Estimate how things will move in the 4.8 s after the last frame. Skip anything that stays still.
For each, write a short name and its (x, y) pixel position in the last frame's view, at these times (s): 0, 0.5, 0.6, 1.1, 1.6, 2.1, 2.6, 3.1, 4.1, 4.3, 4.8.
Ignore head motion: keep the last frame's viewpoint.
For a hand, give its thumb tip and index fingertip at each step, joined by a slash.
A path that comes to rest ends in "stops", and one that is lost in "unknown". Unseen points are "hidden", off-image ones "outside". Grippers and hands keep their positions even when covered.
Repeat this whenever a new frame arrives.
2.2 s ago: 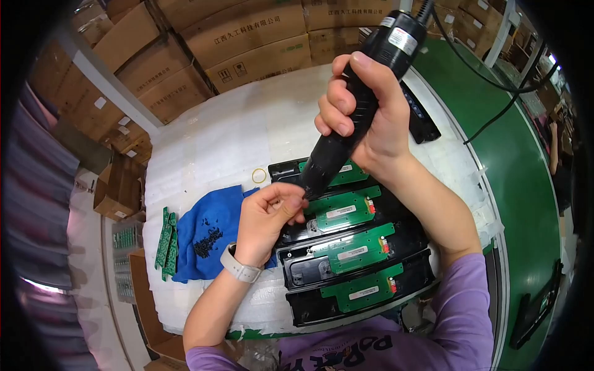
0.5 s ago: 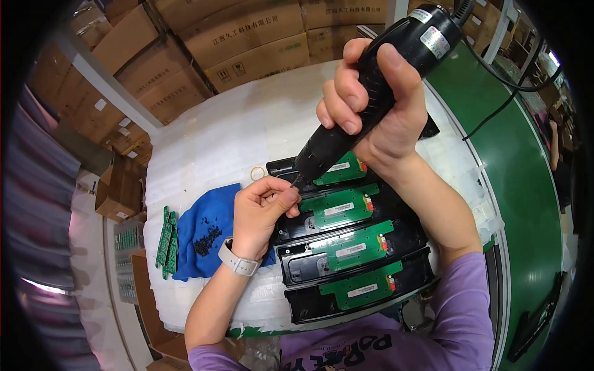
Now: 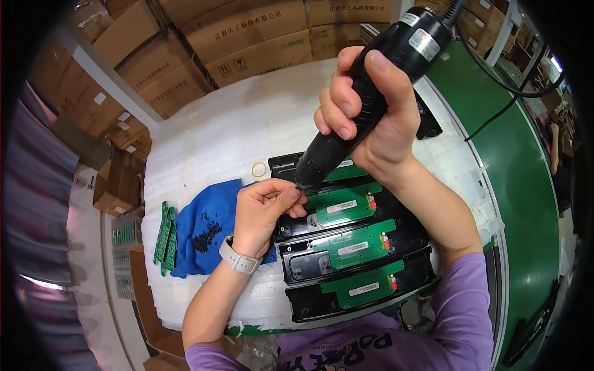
black corded electric screwdriver: (369, 100) (338, 98) (338, 98) (305, 106) (347, 102) (376, 90) (362, 89) (368, 75) (379, 77) (398, 92) (391, 101)
left hand: (297, 189)/(299, 189) (263, 173)/(274, 166) (262, 172)/(273, 167) (255, 160)/(262, 162) (262, 170)/(270, 175) (278, 180)/(278, 186) (275, 187)/(275, 191) (259, 174)/(267, 170) (282, 185)/(281, 186) (297, 190)/(300, 196) (300, 193)/(303, 201)
right hand: (383, 51)/(341, 59) (307, 100)/(312, 108) (306, 100)/(310, 108) (276, 129)/(290, 129) (311, 99)/(313, 106) (363, 55)/(349, 83) (351, 59)/(333, 76) (341, 69)/(343, 81) (357, 74)/(348, 81) (402, 51)/(366, 60) (400, 59)/(361, 65)

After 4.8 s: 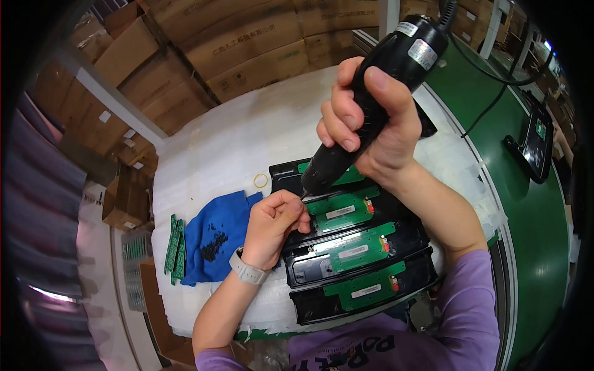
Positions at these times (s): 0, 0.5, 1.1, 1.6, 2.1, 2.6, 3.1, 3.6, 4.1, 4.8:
black corded electric screwdriver: (369, 107) (355, 126) (370, 101) (345, 112) (384, 109) (396, 128) (395, 130) (382, 129) (346, 125) (323, 143)
left hand: (299, 199)/(302, 207) (303, 203)/(305, 200) (223, 249)/(216, 244) (215, 237)/(212, 238) (277, 192)/(284, 197) (301, 205)/(308, 215) unknown
right hand: (374, 66)/(339, 76) (388, 62)/(351, 67) (342, 98)/(344, 105) (314, 129)/(326, 131) (366, 99)/(346, 96) (419, 81)/(366, 74) (414, 89)/(364, 82) (392, 84)/(352, 85) (317, 133)/(319, 134) (288, 174)/(297, 165)

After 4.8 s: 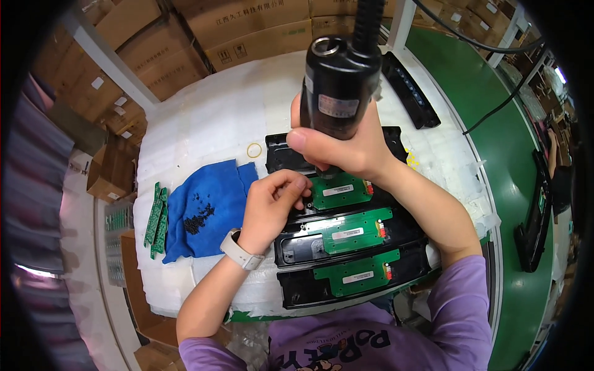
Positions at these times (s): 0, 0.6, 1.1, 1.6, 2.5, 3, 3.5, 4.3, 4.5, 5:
black corded electric screwdriver: (335, 109) (395, 109) (379, 105) (353, 109) (402, 107) (396, 112) (401, 89) (388, 83) (387, 83) (421, 102)
left hand: (306, 180)/(309, 185) (305, 191)/(309, 188) (286, 174)/(294, 172) (274, 164)/(287, 173) (304, 189)/(303, 189) (308, 194)/(308, 193) (272, 171)/(282, 168) (272, 167)/(276, 175) (280, 172)/(278, 172) (302, 189)/(303, 196)
right hand: (293, 138)/(303, 131) (425, 59)/(387, 63) (361, 79)/(351, 94) (309, 133)/(318, 124) (454, 59)/(405, 50) (446, 65)/(389, 60) (395, 57)/(374, 69) (365, 73)/(366, 78) (360, 75)/(366, 85) (451, 61)/(406, 59)

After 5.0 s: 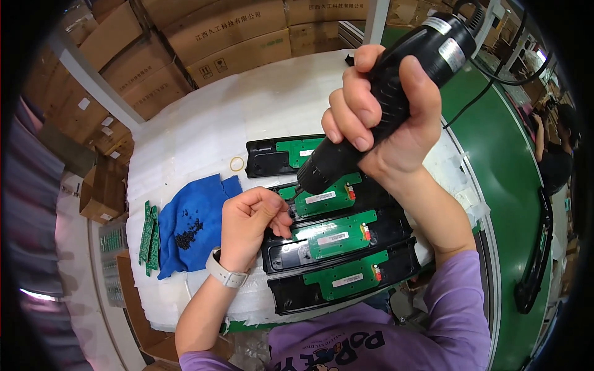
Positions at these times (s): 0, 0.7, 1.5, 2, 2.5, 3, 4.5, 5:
black corded electric screwdriver: (382, 104) (378, 101) (370, 102) (383, 67) (372, 68) (364, 72) (366, 99) (354, 120)
left hand: (282, 199)/(284, 205) (267, 202)/(263, 220) (274, 208)/(273, 222) (290, 184)/(285, 155) (291, 196)/(291, 170) (291, 193)/(291, 169) (210, 178)/(218, 175) (285, 222)/(289, 211)
right hand: (410, 58)/(363, 64) (377, 80)/(339, 92) (365, 74)/(342, 108) (356, 56)/(351, 62) (350, 57)/(349, 66) (340, 71)/(345, 79) (387, 52)/(324, 64) (405, 64)/(321, 69)

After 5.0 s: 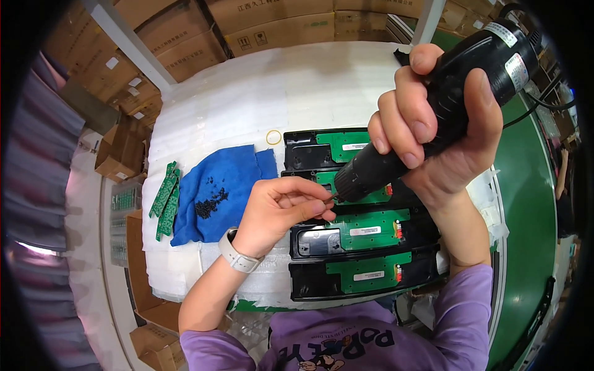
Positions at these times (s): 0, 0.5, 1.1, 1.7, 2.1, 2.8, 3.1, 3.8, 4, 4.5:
black corded electric screwdriver: (432, 113) (412, 123) (361, 59) (323, 58) (310, 64) (430, 78) (456, 105) (432, 116) (421, 112) (381, 126)
left hand: (320, 205)/(326, 194) (314, 211)/(314, 198) (208, 215)/(200, 204) (204, 195)/(204, 195) (216, 175)/(228, 178) (294, 163)/(304, 161) (320, 183)/(327, 179) (323, 195)/(327, 186) (313, 193)/(314, 185) (311, 183)/(317, 182)
right hand: (485, 74)/(409, 54) (443, 65)/(393, 65) (343, 27)/(335, 37) (293, 56)/(303, 66) (280, 67)/(291, 75) (422, 49)/(389, 42) (489, 74)/(448, 59) (461, 71)/(422, 72) (416, 77)/(392, 91) (339, 148)/(344, 147)

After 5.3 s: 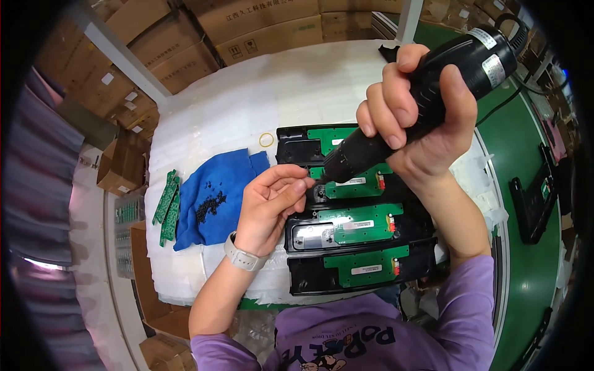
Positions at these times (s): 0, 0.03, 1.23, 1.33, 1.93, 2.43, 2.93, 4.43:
black corded electric screwdriver: (416, 107) (413, 107) (392, 87) (394, 86) (392, 88) (435, 100) (424, 110) (392, 102)
left hand: (301, 183)/(305, 171) (301, 184)/(305, 172) (301, 185)/(303, 180) (300, 184)/(303, 179) (304, 186)/(306, 183) (306, 194)/(306, 184) (302, 195)/(299, 187) (274, 167)/(287, 165)
right hand: (451, 67)/(403, 60) (452, 65)/(404, 57) (366, 80)/(367, 88) (367, 77)/(370, 87) (363, 95)/(367, 97) (415, 88)/(394, 86) (413, 82)/(391, 86) (362, 124)/(365, 124)

